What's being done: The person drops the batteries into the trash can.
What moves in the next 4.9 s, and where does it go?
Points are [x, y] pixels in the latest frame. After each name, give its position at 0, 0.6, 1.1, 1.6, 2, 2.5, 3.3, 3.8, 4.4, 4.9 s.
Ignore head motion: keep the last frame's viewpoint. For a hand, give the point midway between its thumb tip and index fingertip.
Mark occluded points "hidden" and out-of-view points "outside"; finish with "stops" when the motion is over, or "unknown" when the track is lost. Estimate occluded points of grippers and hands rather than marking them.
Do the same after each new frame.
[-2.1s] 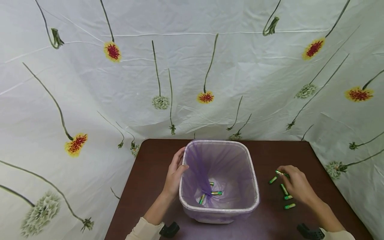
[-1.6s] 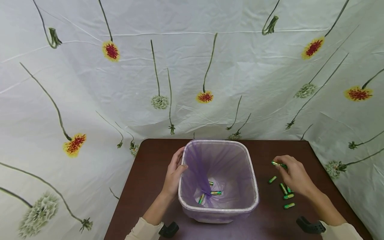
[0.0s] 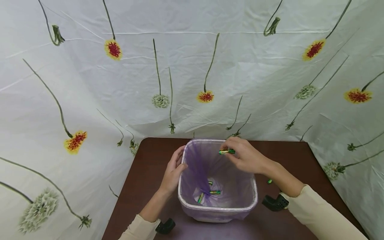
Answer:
green and gold battery: [226, 152] [228, 193] stops
right hand: [215, 153] [216, 150] [232, 153] [247, 157] [262, 164] [271, 172] [284, 198] [277, 207] [274, 204] [277, 201]

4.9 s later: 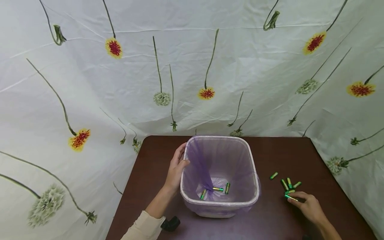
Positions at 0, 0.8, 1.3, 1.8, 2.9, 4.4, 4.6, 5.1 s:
green and gold battery: [292, 199] [289, 181] [287, 171] [278, 158] [247, 141] [217, 187] stops
right hand: [279, 196] [276, 181] [274, 171] [266, 159] [236, 143] [229, 148] [234, 148] [247, 149]

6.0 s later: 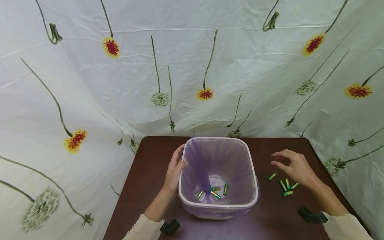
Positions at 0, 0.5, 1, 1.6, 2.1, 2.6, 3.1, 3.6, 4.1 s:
green and gold battery: [288, 193] [288, 193] [288, 193] [288, 193] [288, 195] [288, 195] [290, 192] [291, 183] [289, 173]
right hand: [263, 160] [271, 170] [276, 184] [279, 193] [278, 194] [277, 195] [280, 193] [280, 183] [278, 174]

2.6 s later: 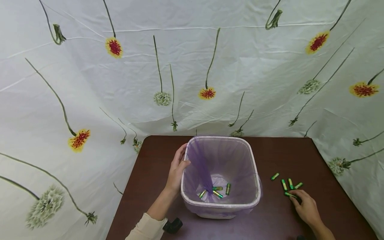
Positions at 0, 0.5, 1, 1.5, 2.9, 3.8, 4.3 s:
green and gold battery: [291, 195] [294, 192] [295, 183] [292, 173] [260, 147] [217, 181] [217, 181]
right hand: [280, 196] [283, 193] [284, 183] [281, 173] [251, 149] [224, 143] [238, 146]

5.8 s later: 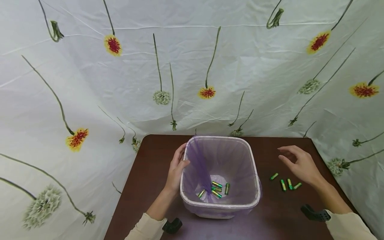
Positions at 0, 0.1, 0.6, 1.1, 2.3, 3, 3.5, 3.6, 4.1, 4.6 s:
green and gold battery: [298, 185] [298, 185] [298, 185] [298, 185] [298, 185] [298, 185] [295, 175] [294, 173] [285, 162] [273, 152]
right hand: [270, 153] [272, 154] [278, 165] [287, 176] [289, 185] [289, 184] [285, 175] [283, 173] [274, 162] [262, 153]

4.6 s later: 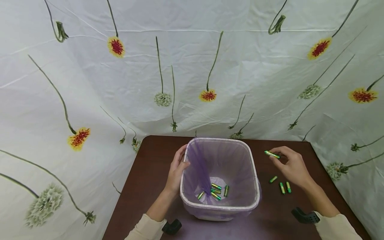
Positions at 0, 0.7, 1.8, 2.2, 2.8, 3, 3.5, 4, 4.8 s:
green and gold battery: [272, 155] [254, 151] [215, 181] stops
right hand: [262, 155] [243, 152] [218, 149] [224, 151] [244, 148] [250, 149] [261, 153] [268, 160] [276, 173]

